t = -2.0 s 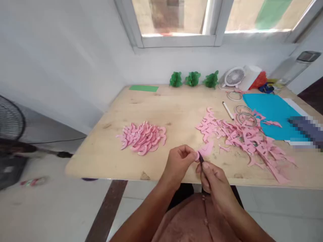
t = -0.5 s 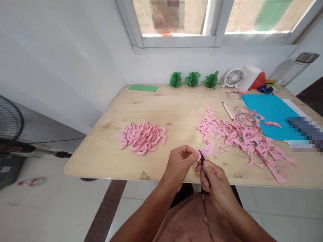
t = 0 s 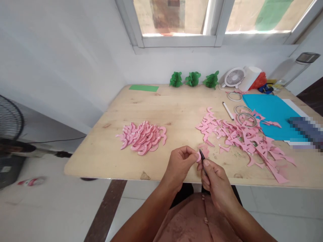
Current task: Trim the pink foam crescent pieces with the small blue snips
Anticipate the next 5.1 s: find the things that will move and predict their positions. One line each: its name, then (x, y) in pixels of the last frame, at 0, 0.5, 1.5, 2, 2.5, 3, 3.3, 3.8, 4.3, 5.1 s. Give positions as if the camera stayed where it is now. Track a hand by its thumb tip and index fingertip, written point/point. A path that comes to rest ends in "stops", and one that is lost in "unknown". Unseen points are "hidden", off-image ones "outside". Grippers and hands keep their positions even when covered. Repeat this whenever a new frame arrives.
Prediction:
small blue snips: (203, 162) (230, 162) (274, 170) (238, 157) (225, 151) (220, 154) (219, 153) (218, 149) (211, 166) (212, 165)
small pink foam crescent: (199, 157) (195, 154) (190, 149) (190, 149) (190, 149) hidden hidden hidden hidden hidden
large pink foam crescent: hidden hidden (239, 167) (219, 161) (204, 150) (202, 148) (207, 150) (206, 144) (207, 141) (211, 143)
left hand: (200, 155)/(199, 161) (188, 149)/(191, 141) (228, 159)/(228, 162) (205, 163)/(210, 168) (193, 150)/(192, 143) (207, 157)/(203, 159) (207, 156)/(203, 158) (204, 152)/(203, 156) (204, 148)/(200, 152) (207, 151)/(203, 155)
right hand: (204, 160)/(199, 171) (231, 157)/(222, 161) (282, 166)/(262, 165) (236, 151)/(226, 152) (212, 152)/(213, 150) (209, 155)/(209, 152) (209, 154)/(209, 154) (216, 150)/(210, 151) (213, 159)/(203, 167) (213, 158)/(206, 165)

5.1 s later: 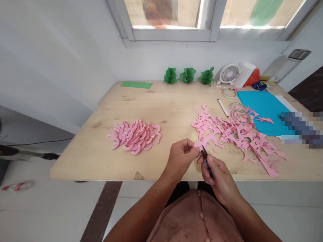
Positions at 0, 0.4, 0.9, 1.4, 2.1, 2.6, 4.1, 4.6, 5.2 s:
large pink foam crescent: (205, 141) (206, 141) (206, 141) (207, 141) (207, 142) (208, 144) (206, 150) (204, 148) (198, 146)
left hand: (202, 149)/(198, 153) (202, 149)/(198, 154) (203, 149)/(198, 154) (203, 149)/(199, 154) (202, 150)/(198, 155) (202, 151)/(197, 154) (201, 150)/(195, 153) (195, 149)/(192, 151) (189, 149)/(187, 152)
right hand: (208, 156)/(201, 164) (207, 156)/(201, 164) (207, 156)/(201, 164) (207, 156)/(201, 165) (206, 157)/(200, 166) (206, 158)/(199, 168) (204, 159)/(199, 170) stops

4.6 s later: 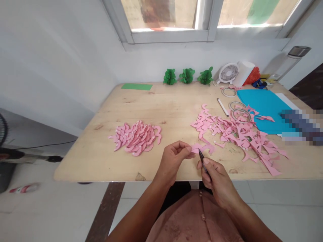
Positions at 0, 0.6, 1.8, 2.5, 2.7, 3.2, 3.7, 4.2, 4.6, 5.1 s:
small blue snips: (204, 164) (203, 163) (207, 151) (204, 161) stops
large pink foam crescent: (203, 148) (197, 146) (194, 136) (197, 138) stops
right hand: (203, 158)/(198, 168) (203, 159)/(197, 170) (206, 146)/(199, 152) (204, 155)/(198, 164) (204, 155)/(198, 164) (204, 154)/(198, 165) (204, 155)/(198, 165) (204, 156)/(198, 166) stops

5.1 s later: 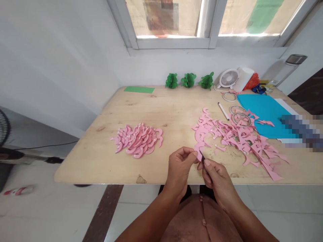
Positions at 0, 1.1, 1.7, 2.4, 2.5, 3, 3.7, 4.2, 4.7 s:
small blue snips: (205, 165) (204, 163) (204, 163) (204, 163) (204, 163) (204, 163) (205, 163) (216, 165) (213, 168)
large pink foam crescent: (198, 143) (196, 144) (195, 144) (195, 146) (196, 145) (194, 146) (193, 146) (186, 145) (186, 145)
left hand: (198, 153)/(198, 158) (198, 152)/(197, 158) (198, 154)/(196, 160) (197, 154)/(195, 156) (198, 154)/(196, 158) (196, 153)/(195, 160) (195, 153)/(194, 158) (180, 152)/(181, 155) (203, 158)/(205, 158)
right hand: (205, 160)/(199, 171) (204, 162)/(199, 173) (204, 162)/(198, 173) (204, 164)/(198, 175) (204, 164)/(198, 175) (203, 164)/(198, 175) (206, 164)/(199, 174) (218, 158)/(207, 167) (214, 159)/(204, 171)

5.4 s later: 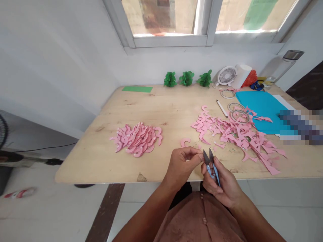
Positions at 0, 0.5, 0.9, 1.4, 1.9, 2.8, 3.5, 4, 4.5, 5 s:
small blue snips: (211, 166) (210, 166) (210, 165) (209, 166) (210, 167) (209, 168) (217, 164) (215, 161) stops
tiny pale pink foam bit: hidden hidden hidden hidden hidden hidden (201, 153) (199, 154) (199, 156) (195, 158)
left hand: (207, 156)/(209, 164) (204, 155)/(205, 162) (203, 156)/(203, 162) (205, 156)/(207, 161) (204, 159)/(205, 163) (204, 160)/(205, 164) (201, 154)/(202, 158) (199, 154)/(199, 156) (199, 156)/(199, 158) (195, 158)/(195, 159)
right hand: (212, 157)/(203, 172) (211, 157)/(202, 174) (209, 158)/(204, 178) (208, 159)/(203, 176) (209, 160)/(204, 179) (209, 162)/(209, 183) (220, 157)/(207, 165) (210, 164)/(211, 157) stops

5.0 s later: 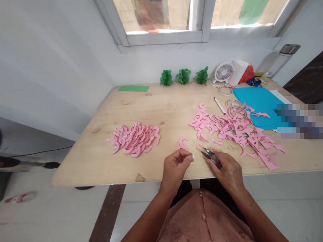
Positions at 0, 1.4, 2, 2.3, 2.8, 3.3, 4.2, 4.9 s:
small blue snips: (211, 157) (210, 158) (211, 158) (210, 158) (210, 157) (215, 162) stops
tiny pale pink foam bit: (193, 156) (176, 150) (177, 150) (178, 151) (179, 151) (185, 159) (187, 162) (190, 164)
left hand: (193, 157)/(193, 158) (175, 152)/(176, 152) (176, 153)/(177, 153) (176, 152)/(178, 154) (177, 153)/(178, 154) (183, 159)/(183, 162) (185, 163)/(186, 166) (189, 164)/(189, 167)
right hand: (209, 160)/(211, 153) (209, 160)/(210, 151) (209, 160)/(210, 152) (210, 160)/(211, 152) (211, 159)/(211, 152) (189, 161)/(187, 161) (190, 163)/(188, 163) (191, 162)/(192, 165)

